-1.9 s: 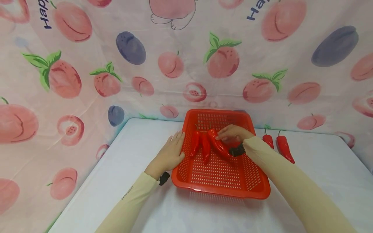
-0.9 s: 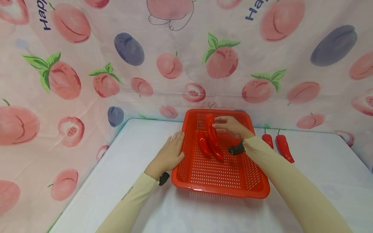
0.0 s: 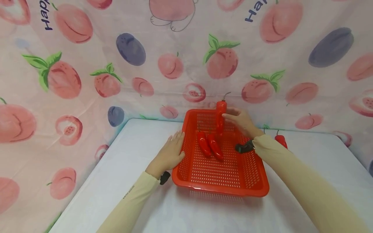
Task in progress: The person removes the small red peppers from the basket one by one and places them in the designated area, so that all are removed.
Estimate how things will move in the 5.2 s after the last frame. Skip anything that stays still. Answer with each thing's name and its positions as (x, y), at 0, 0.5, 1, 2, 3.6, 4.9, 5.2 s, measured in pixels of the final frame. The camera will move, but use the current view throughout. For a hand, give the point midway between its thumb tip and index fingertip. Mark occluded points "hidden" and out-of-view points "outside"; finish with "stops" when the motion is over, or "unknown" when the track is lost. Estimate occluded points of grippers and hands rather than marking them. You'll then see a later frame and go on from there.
red pepper: (220, 116) (238, 117) (259, 122) (301, 134) (300, 146) (298, 148) (297, 148)
right hand: (223, 112) (242, 112) (262, 116) (305, 126) (305, 139) (303, 143) (304, 144)

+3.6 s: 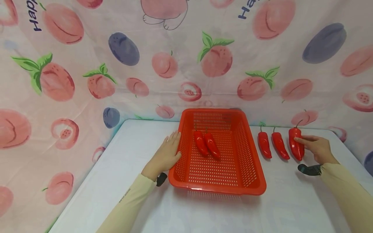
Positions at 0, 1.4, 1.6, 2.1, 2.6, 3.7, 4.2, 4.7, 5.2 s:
right hand: (301, 136) (300, 140) (300, 140) (306, 141) (306, 135) (276, 124) (252, 122) (233, 123) (221, 126)

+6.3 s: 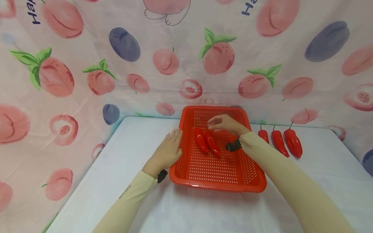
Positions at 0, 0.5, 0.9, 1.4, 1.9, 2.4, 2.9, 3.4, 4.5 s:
red pepper: (212, 144) (212, 144) (212, 144) (212, 144) (210, 144) (209, 144) (207, 145) (208, 143) (208, 125)
right hand: (209, 125) (211, 130) (213, 134) (214, 138) (211, 140) (209, 141) (211, 141) (209, 141) (209, 118)

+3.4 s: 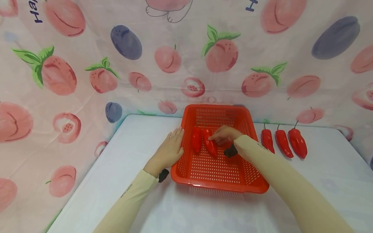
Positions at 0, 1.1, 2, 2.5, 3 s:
red pepper: (210, 142) (210, 124) (216, 108) (245, 106) (285, 118)
right hand: (211, 140) (211, 117) (218, 104) (248, 103) (287, 112)

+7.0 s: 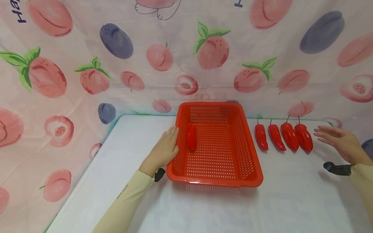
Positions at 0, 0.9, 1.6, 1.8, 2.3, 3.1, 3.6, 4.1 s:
right hand: (316, 128) (274, 119) (236, 121) (226, 123) (208, 125) (195, 128) (196, 132) (196, 133)

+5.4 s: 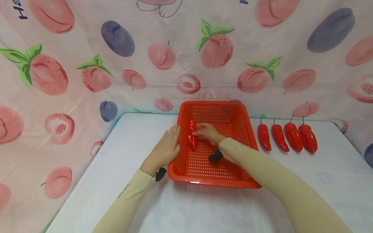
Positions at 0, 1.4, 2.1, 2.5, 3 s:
red pepper: (192, 135) (193, 121) (203, 109) (225, 112) (268, 116)
right hand: (195, 129) (197, 115) (207, 106) (229, 110) (271, 111)

